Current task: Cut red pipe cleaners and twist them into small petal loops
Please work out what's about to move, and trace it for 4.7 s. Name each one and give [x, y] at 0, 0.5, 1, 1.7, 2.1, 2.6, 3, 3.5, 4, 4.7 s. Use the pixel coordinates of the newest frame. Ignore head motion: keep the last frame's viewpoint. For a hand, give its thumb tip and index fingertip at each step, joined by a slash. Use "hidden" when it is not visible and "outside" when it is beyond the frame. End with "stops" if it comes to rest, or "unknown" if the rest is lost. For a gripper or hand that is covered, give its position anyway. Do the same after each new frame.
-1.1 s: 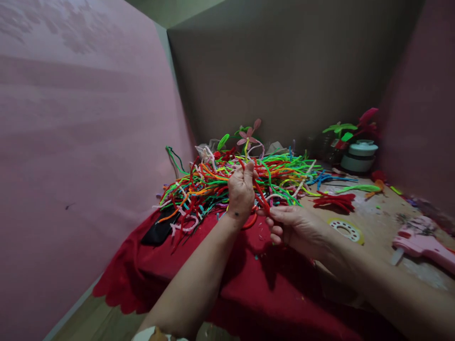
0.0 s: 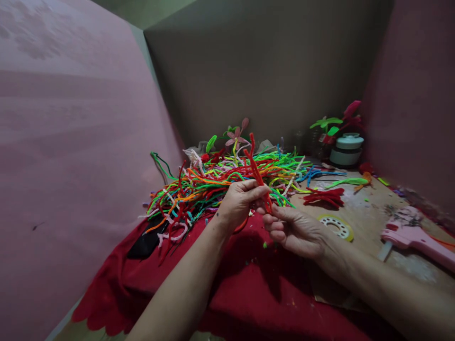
red pipe cleaners: [259, 180] [262, 182] [265, 195] [276, 206] [281, 209] [278, 199] [278, 199] [284, 207] [288, 204] [289, 208]
scissors with yellow and red handles: [243, 220] [243, 220] [243, 220] [243, 220] [243, 220] [243, 220] [243, 220] [242, 212] [234, 207] [247, 209]
left hand: [269, 189]/[270, 193] [272, 190]/[264, 201] [268, 187]/[261, 193] [271, 189]/[268, 198] [274, 194]/[267, 201] [276, 200]/[268, 204] [277, 201]/[270, 204] [233, 215]/[237, 212] [225, 215]/[223, 213] [240, 216]/[237, 215]
right hand: [268, 211]/[267, 211] [267, 213]/[269, 216] [267, 216]/[266, 220] [271, 210]/[268, 215] [273, 204]/[272, 206] [274, 202]/[281, 208] [275, 201]/[285, 209] [276, 201]/[280, 205] [279, 200]/[283, 204] [278, 204]/[284, 204]

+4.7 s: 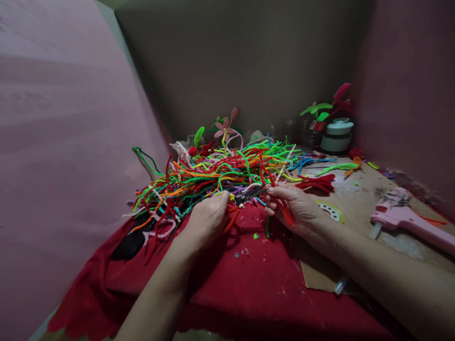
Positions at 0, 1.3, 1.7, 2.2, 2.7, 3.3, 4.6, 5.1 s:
red pipe cleaners: [277, 196] [279, 200] [280, 200] [277, 204] [270, 205] [250, 199] stops
scissors with yellow and red handles: [235, 200] [238, 202] [240, 205] [235, 201] [204, 214] stops
left hand: [229, 208]/[227, 207] [229, 209]/[229, 209] [233, 214]/[233, 213] [229, 207]/[228, 206] [248, 196]/[247, 196] [247, 178]/[249, 183] [261, 194]/[254, 197] [258, 189]/[249, 200]
right hand: [266, 193]/[273, 192] [265, 195]/[271, 193] [266, 194]/[271, 192] [263, 200]/[268, 197] [258, 200]/[258, 199] [256, 205]/[252, 215] [255, 204]/[256, 207] [255, 205]/[256, 209]

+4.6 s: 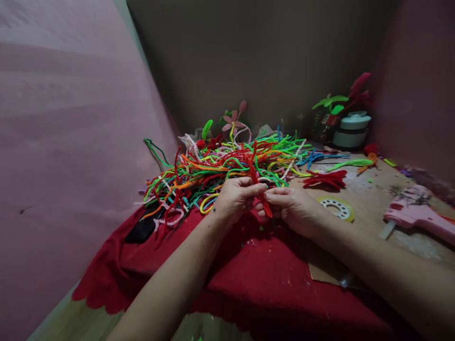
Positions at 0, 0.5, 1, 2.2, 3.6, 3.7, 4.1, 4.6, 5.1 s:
red pipe cleaners: [259, 189] [259, 191] [253, 181] [263, 185] [260, 181] [260, 183] [260, 183] [262, 191] [261, 198]
left hand: [268, 186]/[261, 189] [265, 182]/[257, 192] [270, 184]/[255, 196] [264, 199]/[259, 204] [265, 188]/[258, 195] [263, 186]/[258, 193] [263, 192]/[257, 200] [260, 190]/[258, 195] [264, 193]/[256, 200]
right hand: [262, 196]/[263, 199] [262, 198]/[263, 201] [264, 197]/[266, 199] [265, 200]/[269, 209] [264, 195]/[265, 206] [263, 193]/[265, 203] [270, 188]/[263, 185] [265, 193]/[272, 209] [264, 206]/[270, 214]

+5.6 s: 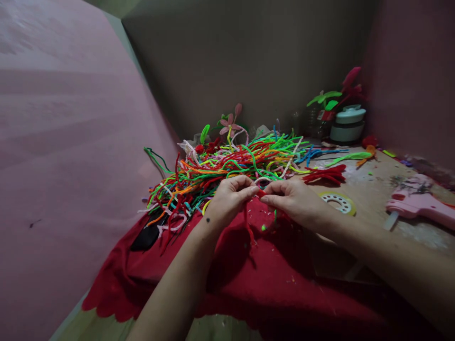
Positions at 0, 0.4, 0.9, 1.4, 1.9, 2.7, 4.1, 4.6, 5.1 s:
red pipe cleaners: [259, 195] [257, 201] [262, 199] [264, 201] [264, 196] [267, 213] [276, 184] [271, 187] [271, 189]
left hand: [262, 189]/[257, 194] [260, 189]/[254, 193] [263, 192]/[260, 197] [266, 191]/[261, 193] [263, 183]/[257, 192] [268, 187]/[260, 195] [275, 200]/[282, 201] [267, 196]/[271, 194] [267, 199]/[265, 201]
right hand: [263, 199]/[270, 208] [259, 200]/[269, 211] [260, 203]/[273, 213] [259, 207]/[267, 215] [260, 203]/[269, 209] [260, 202]/[263, 207] [275, 179]/[280, 181] [269, 193]/[275, 194] [271, 196]/[275, 197]

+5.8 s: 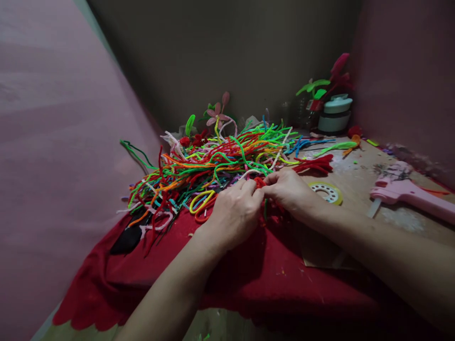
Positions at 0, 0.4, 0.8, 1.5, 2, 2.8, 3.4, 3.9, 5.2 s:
red pipe cleaners: [259, 184] [261, 185] [260, 184] [261, 185] [260, 183] [260, 186] [258, 181] [255, 177] [249, 162]
left hand: [258, 201]/[259, 200] [264, 205]/[262, 207] [259, 193]/[261, 196] [260, 196]/[271, 190] [261, 191]/[251, 182] [258, 200]/[258, 198] [261, 184]/[257, 184] [256, 183]/[251, 185] [249, 179]/[244, 179]
right hand: [264, 194]/[263, 195] [263, 197]/[263, 196] [256, 189]/[263, 191] [254, 190]/[262, 189] [255, 178]/[260, 183] [257, 174]/[264, 183] [255, 175]/[259, 180] [252, 181]/[256, 186] [260, 164]/[265, 167]

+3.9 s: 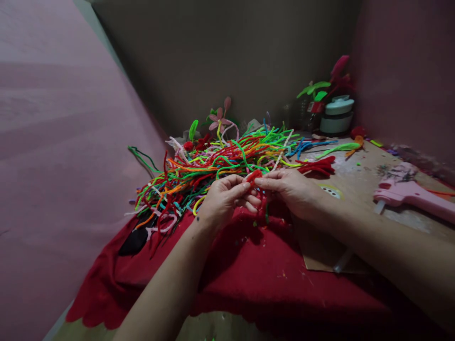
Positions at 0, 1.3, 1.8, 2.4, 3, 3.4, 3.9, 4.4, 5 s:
red pipe cleaners: [255, 180] [249, 166] [252, 170] [253, 172] [254, 175] [259, 191] [258, 198] [260, 198] [261, 191]
left hand: [256, 186]/[252, 189] [249, 183]/[245, 182] [254, 185]/[249, 185] [255, 185]/[252, 184] [256, 188]/[252, 189] [260, 198]/[256, 198] [255, 201]/[254, 204] [248, 204]/[250, 208] [258, 200]/[254, 203]
right hand: [253, 184]/[257, 189] [259, 168]/[264, 170] [256, 175]/[261, 177] [256, 175]/[261, 178] [252, 183]/[256, 185] [255, 177]/[258, 189] [252, 180]/[255, 192] [252, 182]/[255, 194] [256, 176]/[256, 184]

